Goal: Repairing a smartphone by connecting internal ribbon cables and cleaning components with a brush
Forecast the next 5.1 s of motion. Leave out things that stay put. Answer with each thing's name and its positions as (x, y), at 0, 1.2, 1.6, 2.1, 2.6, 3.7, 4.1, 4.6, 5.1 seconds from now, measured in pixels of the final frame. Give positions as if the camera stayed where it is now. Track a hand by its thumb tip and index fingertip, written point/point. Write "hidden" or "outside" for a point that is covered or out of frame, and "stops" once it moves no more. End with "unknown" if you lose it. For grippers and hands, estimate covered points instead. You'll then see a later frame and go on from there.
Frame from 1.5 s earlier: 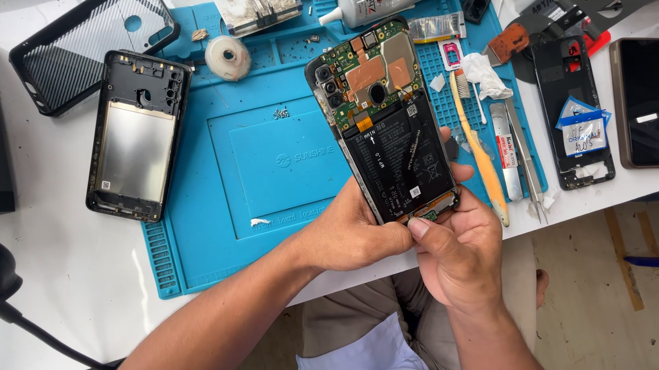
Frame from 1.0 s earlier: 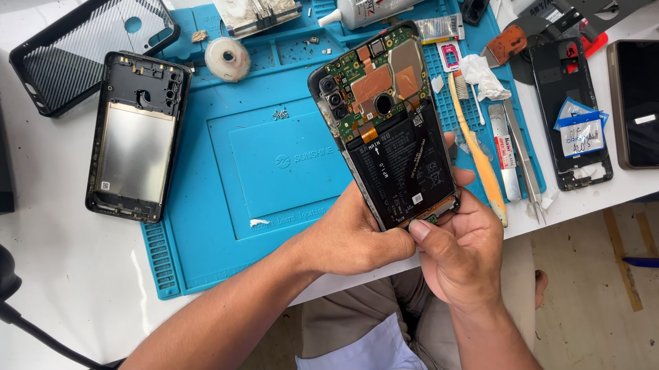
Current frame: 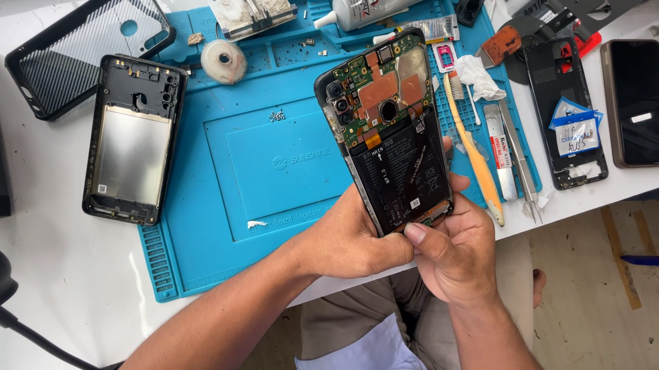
opened smartphone with exposed battery and circuit board: (386, 135) (392, 139) (392, 138) (386, 135) (388, 136) (415, 157) (415, 157) (432, 170) (431, 172)
left hand: (427, 235)/(446, 145) (420, 247)/(449, 152) (422, 246)/(448, 152) (412, 244)/(444, 148) (413, 235)/(443, 152) (416, 254)/(464, 192) (414, 254)/(461, 189) (421, 260)/(464, 194) (418, 256)/(457, 211)
right hand: (411, 229)/(415, 187) (416, 237)/(422, 201) (417, 235)/(420, 211) (428, 230)/(410, 217) (482, 217)/(483, 209) (460, 204)/(468, 191) (463, 214)/(466, 193) (484, 188)/(498, 148) (484, 140)/(495, 96)

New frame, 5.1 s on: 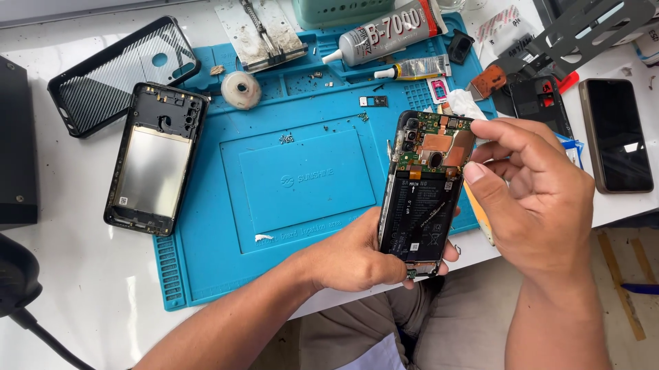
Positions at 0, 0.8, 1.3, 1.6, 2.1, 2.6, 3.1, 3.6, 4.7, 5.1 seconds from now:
opened smartphone with exposed battery and circuit board: (425, 192) (427, 196) (429, 199) (432, 201) (431, 203) (428, 203) (427, 202) (428, 204) (430, 206) (432, 208)
left hand: (414, 270)/(449, 228) (417, 271)/(450, 235) (417, 272)/(449, 247) (414, 275)/(448, 260) (417, 276)/(448, 263) (425, 276)/(447, 264) (424, 275)/(448, 263) (428, 277)/(448, 264) (407, 286)/(447, 264) (407, 287)/(447, 271)
right hand: (471, 164)/(479, 127) (523, 168)/(493, 151) (504, 168)/(486, 141) (500, 170)/(483, 136) (492, 171)/(476, 136) (491, 177)/(476, 144) (491, 176)/(479, 143) (481, 175)/(479, 143) (481, 180)/(492, 150) (482, 175)/(482, 150)

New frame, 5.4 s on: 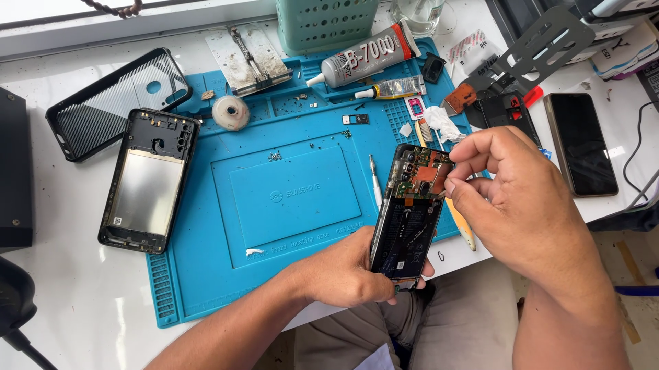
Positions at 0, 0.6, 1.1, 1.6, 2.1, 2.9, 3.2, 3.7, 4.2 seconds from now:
left hand: (393, 292)/(428, 272) (396, 293)/(428, 273) (392, 298)/(427, 278) (392, 299)/(427, 278) (391, 300)/(426, 279) (397, 289)/(433, 253) (397, 289)/(431, 264) (396, 290)/(428, 269) (393, 295)/(429, 278)
right hand: (454, 183)/(453, 161) (437, 189)/(455, 162) (439, 195)/(459, 165) (439, 197)/(464, 166) (440, 198)/(468, 170) (450, 190)/(476, 171) (453, 185)/(467, 180) (456, 198)/(441, 194) (443, 185)/(446, 176)

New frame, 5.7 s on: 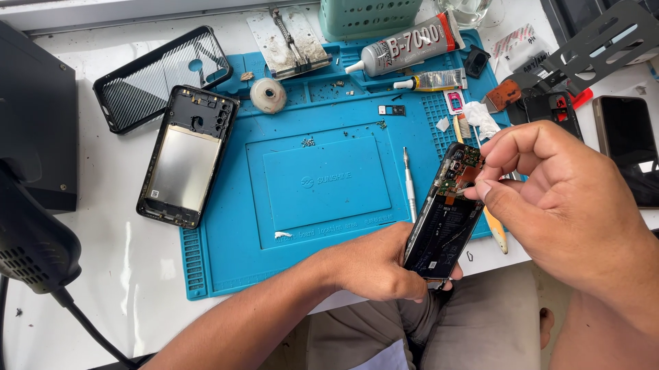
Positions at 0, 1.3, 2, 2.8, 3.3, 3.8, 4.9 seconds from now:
opened smartphone with exposed battery and circuit board: (446, 216) (447, 213) (446, 214) (442, 212) (446, 210) (433, 186) (441, 151)
left hand: (422, 294)/(457, 278) (420, 292)/(459, 278) (422, 292)/(459, 277) (423, 290)/(458, 274) (423, 285)/(458, 272) (413, 268)/(445, 245) (409, 219)/(403, 183)
right hand: (481, 187)/(492, 173) (477, 188)/(487, 171) (478, 186)/(488, 168) (469, 187)/(482, 172) (512, 163)/(523, 156) (516, 174)/(498, 134) (473, 137)/(442, 108)

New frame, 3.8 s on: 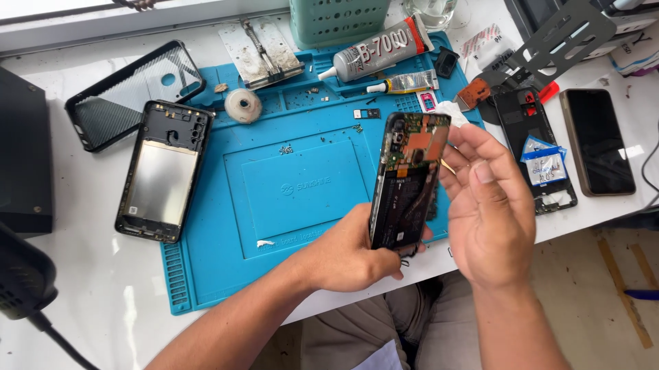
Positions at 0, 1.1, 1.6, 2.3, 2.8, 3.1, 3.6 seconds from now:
opened smartphone with exposed battery and circuit board: (409, 185) (414, 151) (411, 155) (407, 161) (350, 149) (357, 161) (380, 176)
left hand: (394, 267)/(424, 242) (388, 219)/(382, 185) (390, 200)/(394, 181) (382, 231)/(381, 189) (338, 224)/(351, 199) (358, 230)/(369, 218) (377, 244)/(399, 222)
right hand: (482, 169)/(466, 131) (442, 136)/(412, 110) unknown

